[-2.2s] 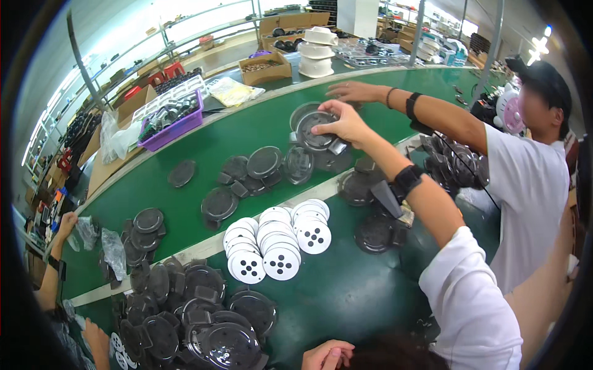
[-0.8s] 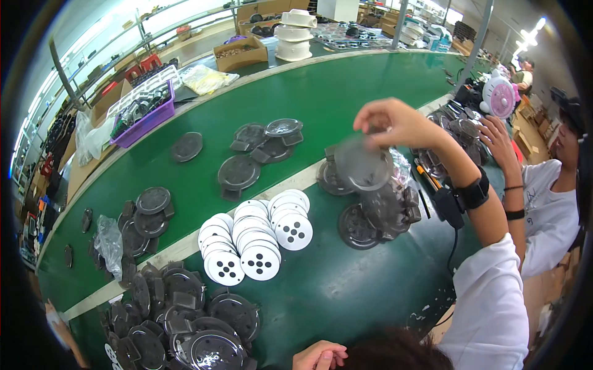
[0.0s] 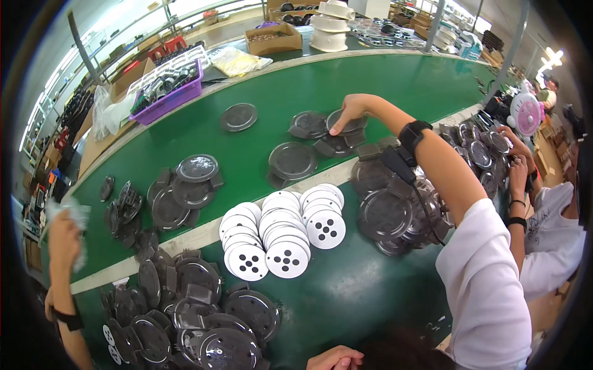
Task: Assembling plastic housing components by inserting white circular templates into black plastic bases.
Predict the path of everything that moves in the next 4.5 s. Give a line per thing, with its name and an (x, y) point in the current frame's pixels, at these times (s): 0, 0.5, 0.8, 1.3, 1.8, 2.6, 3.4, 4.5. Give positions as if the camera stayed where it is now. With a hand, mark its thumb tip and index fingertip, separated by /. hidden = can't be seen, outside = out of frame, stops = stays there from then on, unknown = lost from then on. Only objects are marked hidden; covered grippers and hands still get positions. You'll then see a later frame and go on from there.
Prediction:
bunch of dark plastic bases: (343, 123) (349, 124) (377, 98) (419, 206) stops
dark round plastic base: (197, 167) (197, 167) (197, 167) (197, 167) (253, 166) (344, 122) (364, 101) (402, 229)
left hand: (349, 357)/(358, 357) (354, 356)/(362, 357) (353, 356)/(361, 357) (355, 353)/(363, 353) (360, 352)/(368, 355) (358, 356)/(365, 358) stops
right hand: (337, 139)/(347, 115) (351, 134)/(346, 113) (381, 109)/(369, 82) (408, 150)/(390, 127) (269, 186)/(225, 162) (342, 137)/(312, 107) (342, 109)/(350, 83) (421, 245)/(390, 210)

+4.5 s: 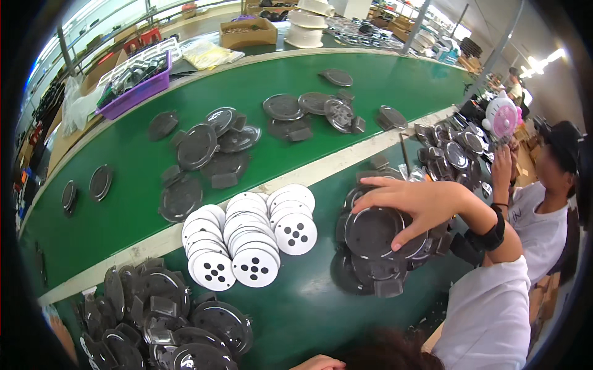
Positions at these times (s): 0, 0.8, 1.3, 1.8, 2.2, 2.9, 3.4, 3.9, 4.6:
dark round plastic base: (375, 232) (332, 277) stops
bunch of dark plastic bases: (197, 146) (197, 146) (260, 134) (348, 112) (351, 241) stops
dark round plastic base: hidden hidden hidden (278, 131) (278, 131) (311, 122) (319, 107) (394, 217) (392, 219)
dark round plastic base: (225, 165) (225, 165) (225, 165) (225, 165) (225, 165) (225, 165) (225, 165) (225, 165) (365, 136)
left hand: (335, 366)/(343, 365) (330, 365)/(337, 367) (331, 366)/(338, 367) (331, 367)/(340, 368) (332, 366)/(340, 367) (327, 366)/(337, 367) (318, 364)/(326, 366) (316, 364)/(326, 364) (325, 366)/(335, 367)
right hand: (395, 248)/(360, 213) (260, 112)/(272, 86) (264, 133)/(276, 99) (350, 111)/(322, 88) (401, 201)/(373, 178) (328, 153)/(298, 104) (322, 139)/(315, 91) (409, 210)/(354, 169) (361, 140)/(358, 118)

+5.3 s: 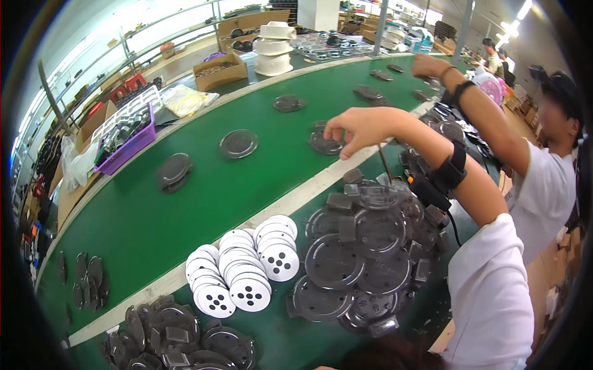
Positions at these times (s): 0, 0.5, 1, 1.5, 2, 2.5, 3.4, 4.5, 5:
dark round plastic base: (238, 143) (238, 143) (188, 134) (200, 157) (309, 182) (375, 249) hidden (376, 268) (376, 268)
dark round plastic base: (174, 171) (174, 171) (174, 171) (195, 176) (280, 229) (368, 275) hidden hidden hidden
stack of dark plastic bases: hidden (89, 288) (89, 288) (89, 288) (89, 288) (89, 288) (89, 288) hidden (475, 296)
left hand: outside outside outside outside outside outside (347, 363)/(357, 361) (337, 365)/(349, 366) (315, 365)/(332, 363)
right hand: (344, 161)/(331, 140) (247, 148)/(241, 115) (207, 149)/(204, 121) (224, 165)/(211, 134) (364, 211)/(290, 159) (416, 249)/(392, 235) (130, 233)/(148, 181) (156, 189)/(130, 105) (470, 297)/(486, 240)

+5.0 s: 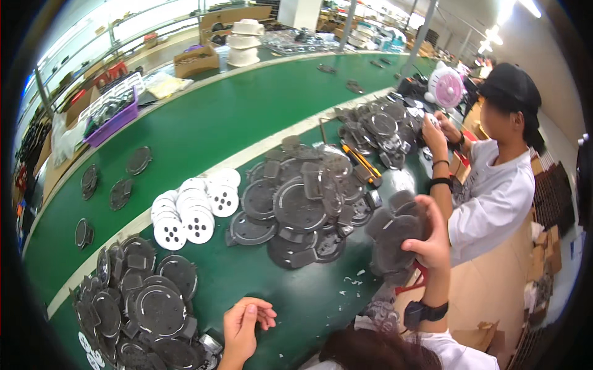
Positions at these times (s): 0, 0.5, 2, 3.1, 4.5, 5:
stack of dark plastic bases: (400, 240) (368, 234) (349, 247) hidden (384, 261) (384, 261)
stack of dark plastic bases: (89, 181) (89, 181) (89, 181) (89, 181) (136, 120) (325, 245)
left hand: (252, 304)/(269, 306) (244, 307)/(259, 312) (268, 302)/(281, 304) (263, 298)/(278, 302) (233, 298)/(250, 302) (235, 299)/(251, 304)
right hand: (399, 246)/(415, 195) (369, 235)/(391, 205) (372, 269)/(371, 252) (121, 111)/(140, 110) (134, 84)/(142, 49) (340, 235)/(336, 213)

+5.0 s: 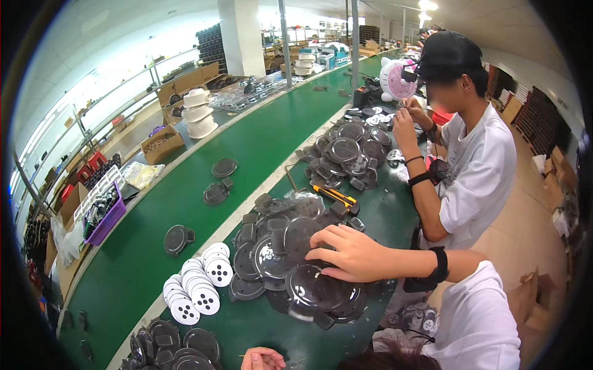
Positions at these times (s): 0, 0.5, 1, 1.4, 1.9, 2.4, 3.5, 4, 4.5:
stack of dark plastic bases: (348, 302) (363, 259) (356, 256) (352, 258) (356, 254) (361, 251) (372, 245) (376, 240) (365, 255)
left hand: (256, 351)/(271, 352) (256, 356)/(272, 358) (261, 359)/(278, 363) (265, 359)/(285, 363) (278, 341)/(299, 339) (276, 340)/(295, 337) (275, 343)/(292, 338) (227, 346)/(240, 339) (206, 353)/(215, 344)
right hand: (328, 273)/(315, 257) (379, 252)/(376, 241) (369, 278)/(360, 252) (364, 277)/(355, 248) (372, 258)/(370, 227) (367, 252)/(367, 224) (375, 247)/(373, 225) (388, 228)/(384, 212) (388, 223)/(387, 207)

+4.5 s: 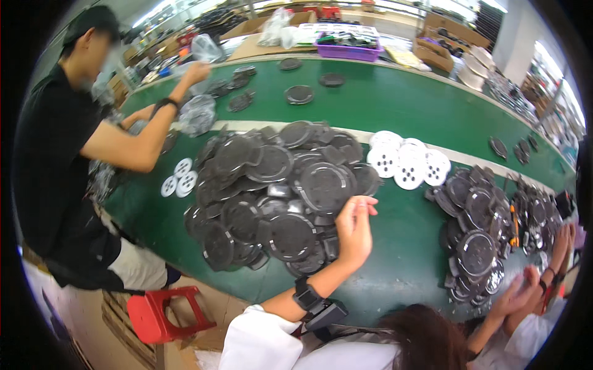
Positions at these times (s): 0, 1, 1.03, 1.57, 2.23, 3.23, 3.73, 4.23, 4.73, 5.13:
stack of dark plastic bases: (476, 253) (474, 254) (474, 255) (468, 261) (490, 259) hidden hidden hidden hidden hidden
dark round plastic base: hidden hidden hidden hidden (316, 73) (319, 97) (281, 116) (300, 74) (292, 91) (302, 71)
dark round plastic base: hidden hidden hidden hidden (258, 105) (258, 105) (263, 118) (280, 77) (278, 92) (286, 75)
left hand: (363, 200)/(376, 203) (361, 206)/(371, 214) (364, 209)/(374, 218) (401, 257)/(396, 271) (407, 269)/(394, 275) (406, 238)/(402, 233) (414, 250)/(413, 225) (409, 246)/(411, 230) (413, 249)/(408, 223) (409, 251)/(410, 220)
right hand: (522, 277)/(532, 268) (455, 274)/(457, 265) (455, 274)/(459, 264) (446, 285)/(459, 262) (405, 57)/(401, 33) (312, 98)/(326, 92) (273, 116)/(291, 107) (294, 72)/(303, 72) (284, 89)/(308, 84) (293, 72)/(310, 64)

